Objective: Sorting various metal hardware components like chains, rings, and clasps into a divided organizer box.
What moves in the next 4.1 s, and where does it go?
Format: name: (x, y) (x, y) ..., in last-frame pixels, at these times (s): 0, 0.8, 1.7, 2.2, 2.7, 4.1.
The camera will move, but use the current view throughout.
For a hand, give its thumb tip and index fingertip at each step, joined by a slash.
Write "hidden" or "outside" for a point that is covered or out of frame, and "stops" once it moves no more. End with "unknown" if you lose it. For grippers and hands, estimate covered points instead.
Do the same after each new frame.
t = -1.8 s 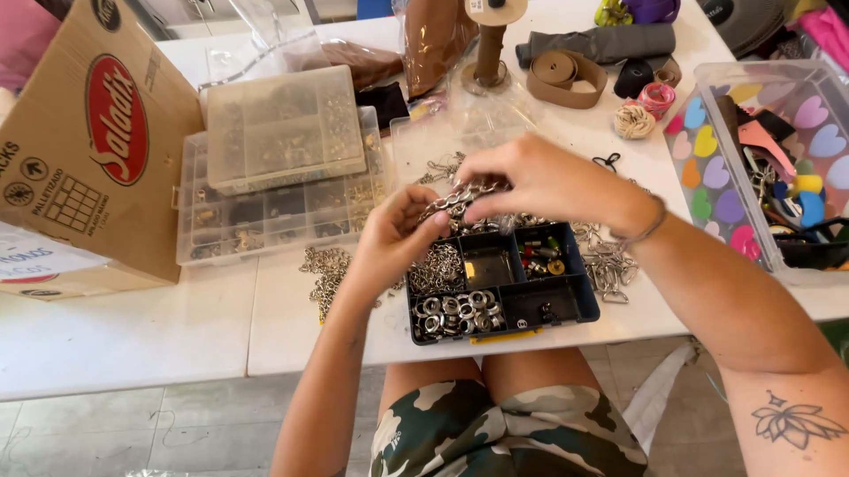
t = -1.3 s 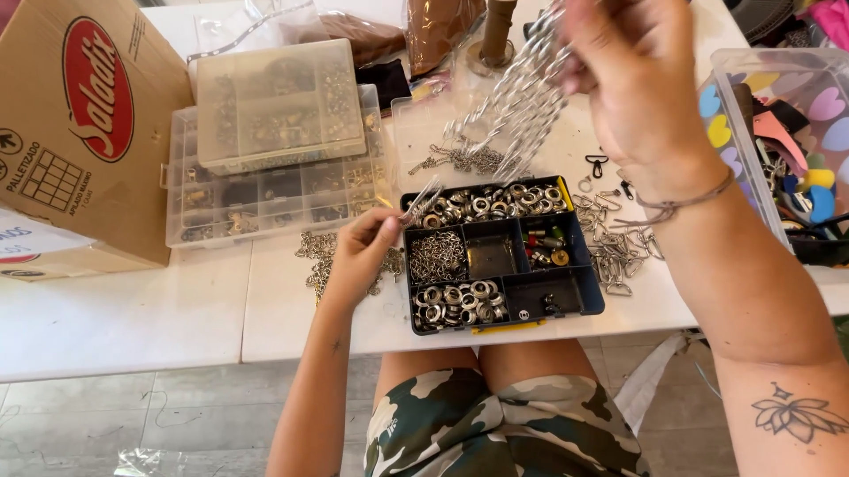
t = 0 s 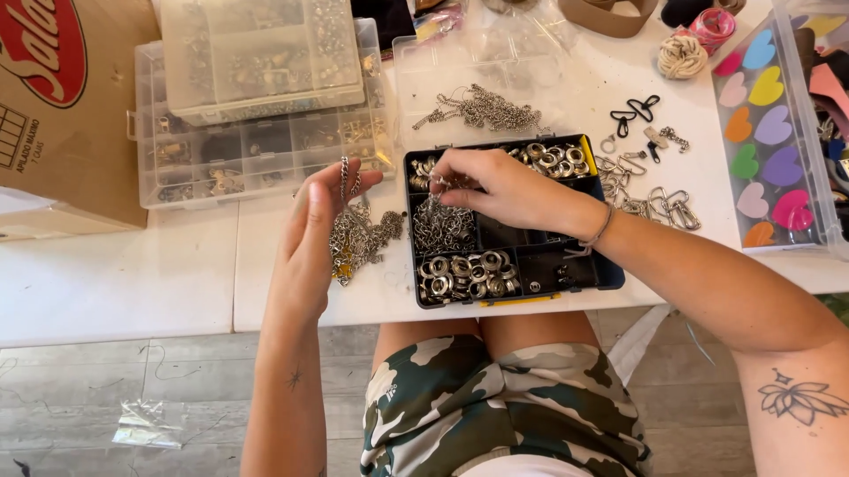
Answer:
short silver chain piece: (345, 179) (395, 188) (456, 189) (511, 177) hidden hidden
left hand: (315, 191)/(353, 164) (399, 202)/(404, 183) (445, 195)/(460, 187) (499, 160)/(527, 129) (475, 201)/(489, 188) (399, 228)/(409, 207)
right hand: (438, 199)/(436, 191) (457, 228)/(461, 213) (452, 216)/(421, 167) (520, 202)/(514, 193) (520, 211)/(511, 203) (419, 152)/(414, 136)

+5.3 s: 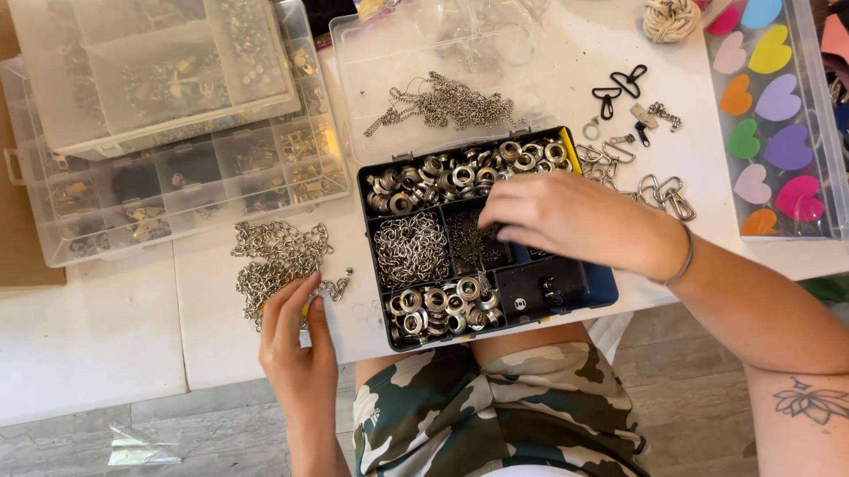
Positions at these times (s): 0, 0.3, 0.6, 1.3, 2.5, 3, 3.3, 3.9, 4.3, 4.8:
long silver large-link chain: (279, 265) (279, 265) (279, 265) (279, 265) (279, 265) (279, 265) (276, 267) (247, 249) (253, 226) (208, 213)
small silver chain scrap: (337, 285) (337, 285) (337, 285) (329, 274) (396, 233) hidden hidden hidden hidden hidden
left hand: (316, 300)/(317, 276) (278, 318)/(278, 296) (334, 309)/(311, 288) (294, 285)/(296, 287) (361, 254)/(367, 241) (291, 296)/(263, 280) (279, 271)/(270, 270) (188, 221)/(186, 227) (219, 219)/(213, 238) outside/(26, 157)
right hand: (500, 244)/(483, 230) (491, 277)/(473, 270) (496, 263)/(491, 256) (307, 333)/(279, 290) (414, 249)/(408, 241) (437, 261)/(417, 252) (385, 274)/(379, 245) (243, 232)/(265, 219) (155, 199)/(235, 178) outside/(245, 33)

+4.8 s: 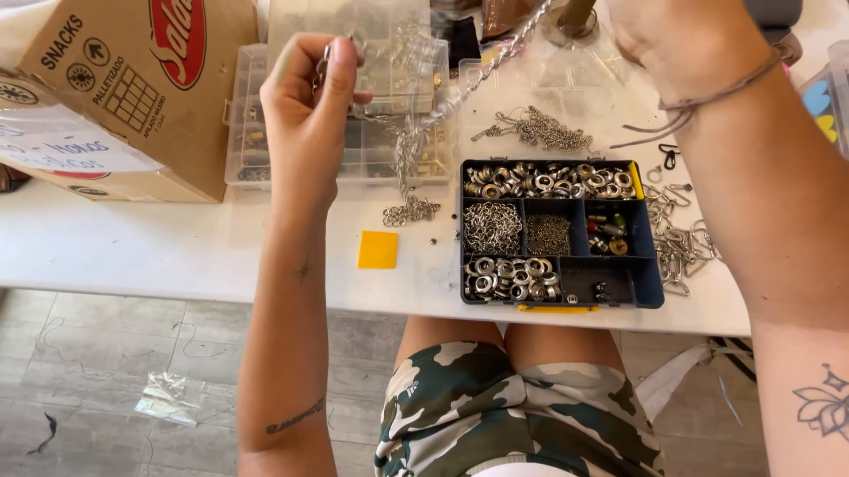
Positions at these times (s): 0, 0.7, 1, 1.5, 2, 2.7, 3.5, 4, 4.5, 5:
long silver large-link chain: (418, 133) (487, 123) (511, 105) (505, 27) (518, 154) (505, 93) outside (627, 53) (615, 120) (516, 186)
left hand: (345, 49)/(357, 70) (417, 205)/(409, 183) (449, 200)/(437, 180) (447, 121)/(453, 120) (500, 97)/(518, 85) (518, 47)/(534, 5) outside (557, 134)/(587, 83) (522, 192)/(546, 186) (495, 227)/(509, 216)

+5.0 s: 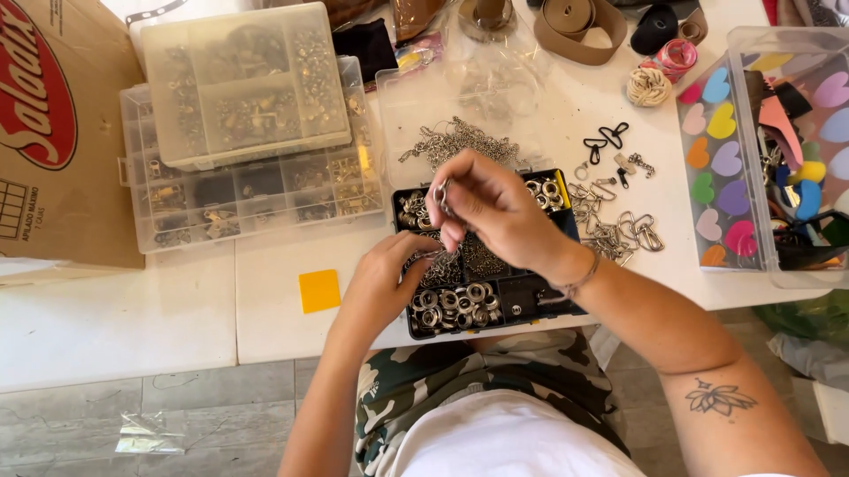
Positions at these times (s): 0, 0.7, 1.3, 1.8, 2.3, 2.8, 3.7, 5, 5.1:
long silver large-link chain: (442, 219) (428, 262) (435, 258) (435, 258) (435, 258) (435, 258) hidden hidden hidden
silver chain with clasp: hidden (442, 169) (442, 169) (442, 169) (444, 163) (475, 154) (480, 235) (436, 254) (435, 253)
left hand: (428, 260)/(440, 248) (407, 252)/(413, 238) (393, 258)/(407, 249) (466, 288)/(458, 257) (435, 282)/(436, 258) (477, 206)/(455, 141) (493, 215)/(508, 207) (451, 293)/(429, 278) (449, 293)/(427, 277)
right hand: (448, 190)/(430, 190) (433, 251)/(421, 248) (462, 270)/(452, 269) (472, 199)/(458, 196) (458, 177)/(458, 175) (505, 125)/(501, 118) (460, 256)/(445, 214) (449, 282)/(455, 267) (447, 281)/(454, 264)

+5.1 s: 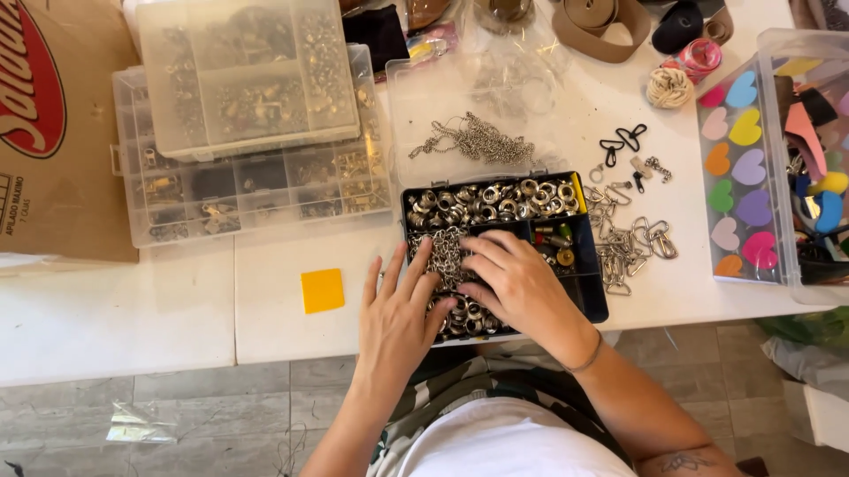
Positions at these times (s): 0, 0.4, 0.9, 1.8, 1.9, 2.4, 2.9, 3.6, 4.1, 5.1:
silver chain with clasp: (446, 256) (438, 240) (438, 240) hidden hidden hidden hidden hidden hidden hidden
tangled fine metal chain: (480, 139) (480, 139) (480, 139) (485, 130) (473, 130) (508, 133) (569, 232) (528, 253) (521, 249) (510, 243)
left hand: (459, 299)/(436, 280) (465, 296)/(448, 263) (482, 316)/(448, 257) (478, 258)/(483, 232) (472, 258)/(475, 246) (476, 277)/(478, 261) (478, 281)/(471, 258) (481, 261)/(504, 247) (513, 264)/(509, 254) (519, 242)/(512, 226)
right hand: (458, 286)/(465, 267) (449, 305)/(445, 270) (454, 302)/(448, 255) (479, 157)/(486, 105) (457, 166)/(482, 120) (504, 144)/(498, 136) (562, 225)/(544, 209) (551, 237)/(537, 231) (602, 233)/(592, 219) (645, 227)/(642, 208)

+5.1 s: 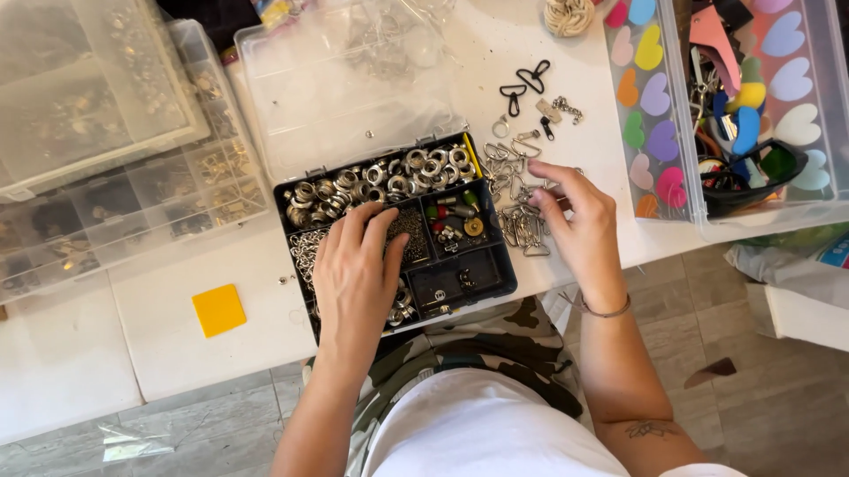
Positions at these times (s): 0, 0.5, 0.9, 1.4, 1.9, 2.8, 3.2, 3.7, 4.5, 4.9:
small dark metal fittings: (466, 278) hidden hidden hidden hidden (476, 285) (452, 237) hidden hidden hidden
left hand: (403, 233)/(394, 216) (379, 268)/(387, 258) (425, 260)/(431, 247) (448, 226)/(455, 231) (454, 221)/(449, 209) (396, 276)/(407, 260) (366, 294)/(371, 278) (203, 321)/(196, 311) (297, 276)/(297, 272) (298, 275)/(298, 261)
right hand: (541, 189)/(533, 169) (490, 282)/(468, 285) (484, 281)/(478, 288) (488, 291)/(480, 293) (483, 285)/(473, 293) (502, 274)/(478, 291) (465, 245)/(449, 236) (445, 350)/(438, 302) (477, 304)/(466, 288) (478, 303)/(474, 292)

